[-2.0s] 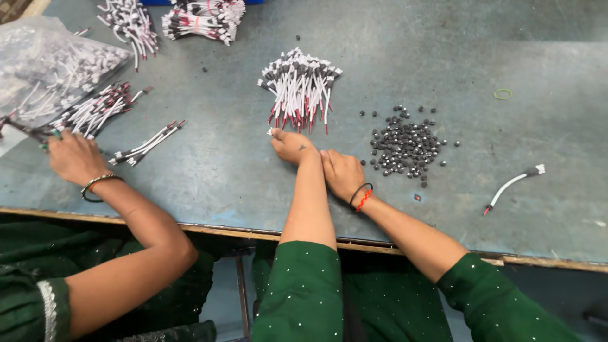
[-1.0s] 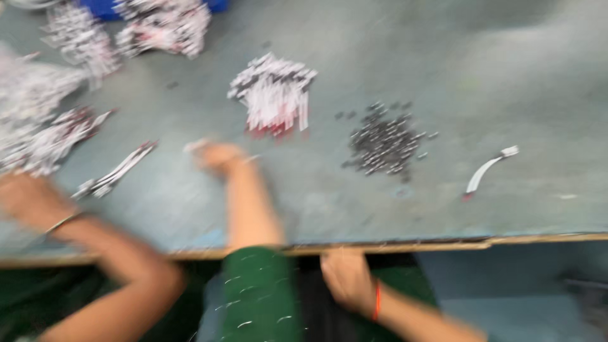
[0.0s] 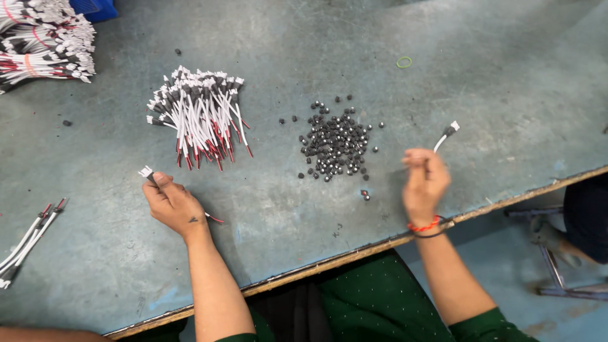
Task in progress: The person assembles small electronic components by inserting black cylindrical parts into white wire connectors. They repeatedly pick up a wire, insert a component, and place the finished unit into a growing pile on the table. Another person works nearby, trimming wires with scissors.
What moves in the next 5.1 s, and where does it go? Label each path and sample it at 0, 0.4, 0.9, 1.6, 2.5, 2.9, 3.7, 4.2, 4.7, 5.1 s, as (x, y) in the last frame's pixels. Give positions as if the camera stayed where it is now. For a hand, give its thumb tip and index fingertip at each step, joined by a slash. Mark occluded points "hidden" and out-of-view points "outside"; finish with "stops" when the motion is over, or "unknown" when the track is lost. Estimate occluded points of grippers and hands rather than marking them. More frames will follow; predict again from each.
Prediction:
white wire with connector: (179, 199) (176, 206) (167, 208) (174, 202) (176, 196) (190, 180) stops
heap of small black cylindrical parts: (335, 143) (335, 143) (335, 143) (330, 134) (343, 134) (338, 109) stops
left hand: (155, 173)/(171, 182) (154, 179)/(169, 189) (149, 181)/(162, 192) (157, 172)/(167, 182) (161, 168)/(169, 180) (176, 155)/(181, 164) (181, 153)/(185, 163) (181, 149)/(184, 158) (179, 151)/(183, 162) (179, 153)/(183, 164)
right hand: (417, 152)/(410, 153) (365, 227)/(361, 222) (325, 199)/(319, 185) (289, 172)/(287, 141) (330, 182)/(335, 135) (319, 127)/(321, 115) (330, 113)/(332, 105) (334, 112)/(335, 107) (324, 141)/(325, 109) (326, 124)/(327, 116)

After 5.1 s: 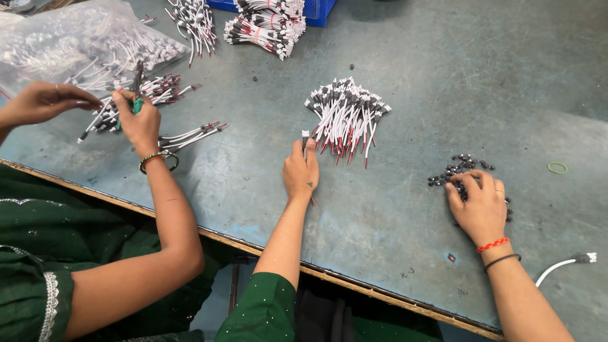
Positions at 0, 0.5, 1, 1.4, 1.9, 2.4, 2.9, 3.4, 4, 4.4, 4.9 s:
white wire with connector: (307, 166) (307, 167) (308, 167) (307, 167) (308, 168) (309, 170) (310, 174) (343, 127) hidden hidden hidden
heap of small black cylindrical parts: (465, 183) (464, 184) (464, 186) (464, 186) (466, 191) (472, 197) (475, 194) (483, 197) (478, 201) stops
left hand: (311, 141)/(306, 151) (312, 141)/(307, 151) (312, 142)/(307, 151) (312, 141)/(307, 151) (313, 141)/(307, 151) (315, 144)/(308, 152) (318, 146)/(312, 155) (367, 86)/(346, 83) (351, 262)/(356, 241) (383, 317)/(384, 276) (415, 317)/(393, 253)
right hand: (449, 187)/(455, 180) (463, 182)/(469, 181) (454, 186)/(473, 174) (448, 190)/(459, 184) (467, 181)/(479, 183) (483, 183)/(488, 181) (444, 224)/(461, 185) (454, 226)/(471, 191) (464, 213)/(479, 191) (468, 210)/(482, 192) (470, 211)/(482, 194)

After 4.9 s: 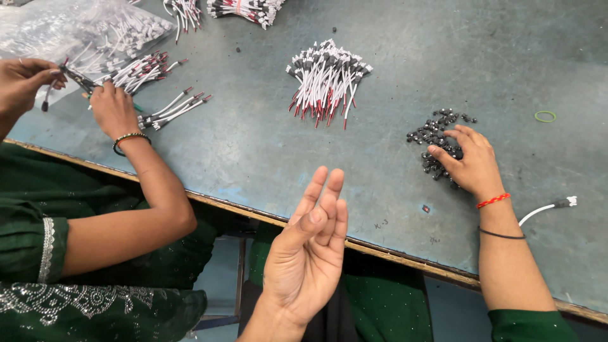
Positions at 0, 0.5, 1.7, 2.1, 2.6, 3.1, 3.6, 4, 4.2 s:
white wire with connector: (541, 209) (524, 217) (309, 157) (317, 157) (313, 157) (327, 146) (329, 152) (309, 142) (302, 143)
left hand: (318, 212)/(322, 173) (281, 181)/(285, 168) (283, 113)/(290, 109) (304, 116)/(312, 124) (282, 125)/(298, 136) (312, 107)/(313, 116) (305, 112)/(308, 120) (298, 101)/(300, 108) (299, 103)/(300, 108)
right hand: (432, 152)/(446, 135) (502, 207)/(540, 197) (310, 161)/(316, 160) (320, 160)/(328, 162) (323, 164)/(330, 165) (331, 161)/(338, 170) (327, 177)/(334, 188) (427, 207)/(423, 211) (446, 161)/(450, 161)

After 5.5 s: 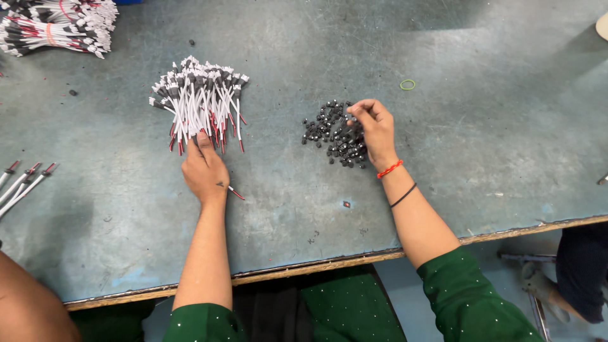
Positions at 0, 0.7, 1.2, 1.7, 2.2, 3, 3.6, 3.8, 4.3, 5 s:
white wire with connector: (214, 171) (213, 173) (212, 172) (213, 171) (212, 171) (214, 170) (215, 171) (223, 171) (227, 165) (227, 162)
left hand: (202, 135)/(205, 144) (201, 135)/(204, 147) (203, 135)/(206, 146) (204, 135)/(206, 146) (201, 134)/(204, 145) (204, 132)/(206, 144) (205, 133)/(208, 143) (209, 130)/(211, 139) (217, 128)/(216, 137) (220, 129)/(215, 131)
right hand: (354, 105)/(352, 107) (321, 158)/(325, 136) (348, 120)/(356, 123) (375, 109)/(363, 114) (323, 156)/(329, 138) (389, 101)/(373, 112) (372, 107)/(363, 112) (362, 112)/(354, 114) (374, 102)/(370, 108) (375, 104)/(371, 109)

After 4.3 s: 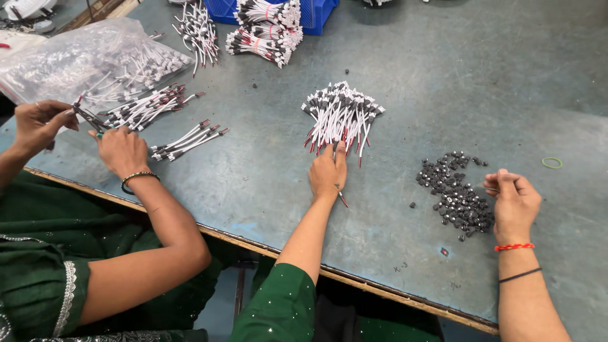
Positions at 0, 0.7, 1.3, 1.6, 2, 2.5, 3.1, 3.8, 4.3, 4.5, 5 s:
white wire with connector: (335, 175) (336, 173) (335, 178) (332, 174) (332, 123) hidden hidden hidden hidden hidden hidden
small bunch of white wires: (187, 143) (187, 143) (187, 143) (187, 143) (187, 143) (187, 143) (187, 143) (183, 136) (189, 144) (199, 152) (243, 171)
left hand: (342, 142)/(335, 150) (343, 144)/(336, 144) (341, 145)/(336, 142) (344, 134)/(338, 132) (346, 87)/(323, 74) (331, 176)/(310, 155) (243, 156)/(211, 143) (219, 112)/(178, 111) (229, 126)/(192, 123) (242, 139)/(203, 132) (287, 183)/(254, 157)
right hand: (503, 168)/(495, 172) (502, 170)/(495, 174) (502, 168)/(494, 172) (507, 166)/(497, 172) (512, 167)/(501, 172) (515, 169)/(507, 176) (521, 187)/(513, 189) (508, 168)/(502, 174) (514, 166)/(506, 172) (510, 166)/(504, 173) (512, 173)/(505, 180)

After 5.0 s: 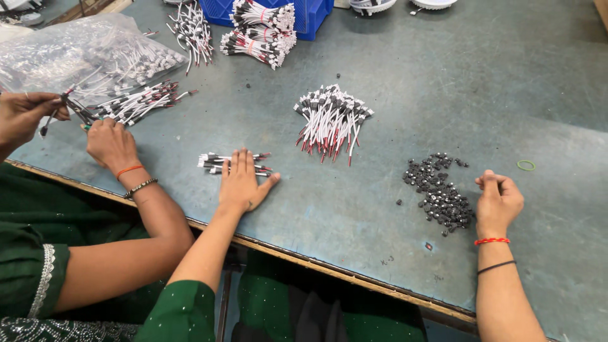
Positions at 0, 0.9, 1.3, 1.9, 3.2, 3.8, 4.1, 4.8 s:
small bunch of white wires: (235, 164) (282, 180) (283, 181) (286, 183) (296, 188) (298, 186) (303, 183) (301, 182)
left hand: (279, 176)/(247, 150) (324, 212)/(300, 169) (323, 213)/(306, 172) (324, 208)/(297, 165) (331, 228)/(310, 184) (307, 191)/(290, 167) (292, 179)/(283, 164) (288, 176)/(284, 169)

